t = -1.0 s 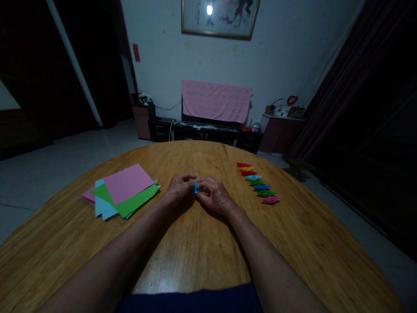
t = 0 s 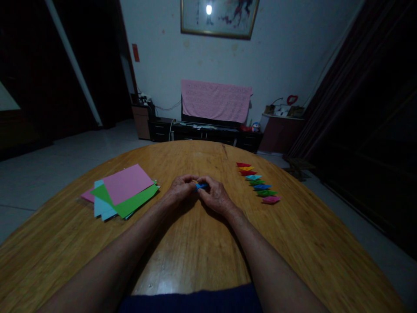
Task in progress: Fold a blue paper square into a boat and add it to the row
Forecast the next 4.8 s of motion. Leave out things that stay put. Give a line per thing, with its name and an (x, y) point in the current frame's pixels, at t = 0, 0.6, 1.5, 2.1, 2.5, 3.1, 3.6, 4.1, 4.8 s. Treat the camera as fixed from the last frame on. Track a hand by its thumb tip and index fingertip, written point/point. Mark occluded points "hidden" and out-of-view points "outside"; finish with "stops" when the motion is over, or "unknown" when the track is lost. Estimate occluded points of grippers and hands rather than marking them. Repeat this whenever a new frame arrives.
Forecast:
left hand: (200, 187)/(200, 180) (203, 189)/(203, 176) (202, 186)/(201, 176) (197, 194)/(204, 186) (196, 194)/(202, 184) (193, 193)/(194, 192) (196, 193)/(196, 194) stops
right hand: (200, 189)/(196, 183) (201, 186)/(199, 180) (201, 186)/(199, 180) (203, 193)/(198, 191) (204, 194)/(199, 191) (205, 194)/(201, 192) (202, 193)/(198, 190) (201, 194)/(201, 195) (201, 194)/(200, 194)

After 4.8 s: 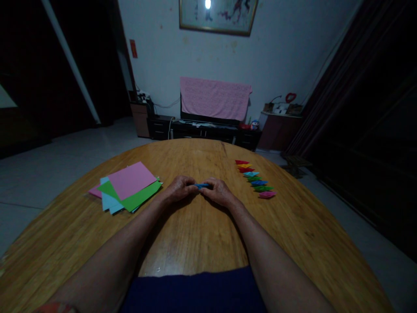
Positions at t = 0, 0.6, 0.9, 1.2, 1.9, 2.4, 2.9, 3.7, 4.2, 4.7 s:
blue folded paper boat: (202, 185) (203, 187) (202, 187) (202, 187) (202, 180) (202, 173) (202, 176) (202, 181) (201, 179) (202, 175)
right hand: (202, 190)/(201, 190) (202, 192)/(202, 193) (202, 191)/(203, 194) (202, 191)/(203, 194) (204, 185)/(206, 188) (203, 180)/(202, 181) (202, 180)/(201, 176) (202, 183)/(198, 181) (202, 181)/(199, 180) (201, 180)/(200, 174)

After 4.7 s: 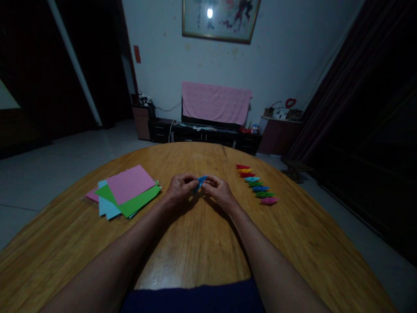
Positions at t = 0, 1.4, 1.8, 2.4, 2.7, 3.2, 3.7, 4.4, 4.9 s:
blue folded paper boat: (202, 180) (204, 190) (203, 189) (203, 187) (205, 183) (204, 182) (201, 185) stops
right hand: (201, 185)/(201, 178) (205, 190)/(198, 189) (203, 189)/(198, 189) (203, 185)/(199, 186) (204, 181)/(203, 183) (203, 183)/(204, 176) (203, 187)/(201, 187) stops

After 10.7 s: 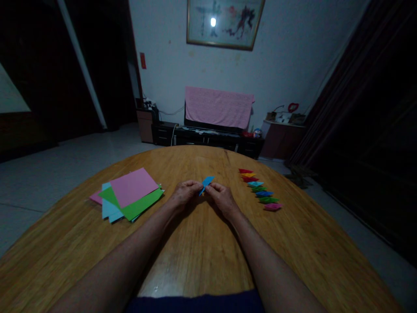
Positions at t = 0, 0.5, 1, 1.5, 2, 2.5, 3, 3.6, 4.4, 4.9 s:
blue folded paper boat: (206, 184) (203, 189) (202, 192) (203, 192) (204, 187) (203, 188) (204, 196) stops
left hand: (204, 187)/(202, 190) (204, 187)/(198, 192) (203, 185)/(199, 187) (204, 187)/(199, 190) (202, 182)/(198, 186) (200, 186)/(198, 188) (200, 197)/(200, 196) (196, 200)/(200, 201) stops
right hand: (205, 187)/(205, 191) (204, 189)/(205, 194) (205, 192)/(206, 197) (206, 192)/(207, 196) (206, 185)/(203, 190) (204, 188)/(204, 189) (209, 195)/(207, 198) (212, 201)/(211, 201) (209, 202)/(206, 201) (209, 200)/(206, 201)

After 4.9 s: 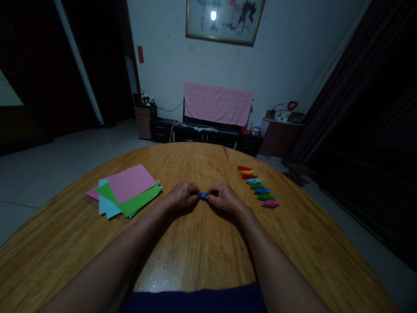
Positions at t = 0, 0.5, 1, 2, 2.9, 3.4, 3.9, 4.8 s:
blue folded paper boat: (203, 196) (204, 196) (203, 187) (200, 182) (200, 179) (200, 180) (199, 182) (198, 185)
left hand: (196, 198)/(202, 199) (196, 196)/(202, 197) (200, 187)/(199, 185) (202, 182)/(198, 176) (205, 182)/(200, 176) (205, 183)/(200, 177) (202, 187)/(199, 175) (200, 186)/(200, 173)
right hand: (207, 197)/(205, 198) (207, 197)/(205, 197) (208, 188)/(206, 188) (201, 190)/(201, 186) (199, 187)/(198, 184) (201, 187)/(199, 185) (199, 189)/(198, 184) (200, 186)/(197, 183)

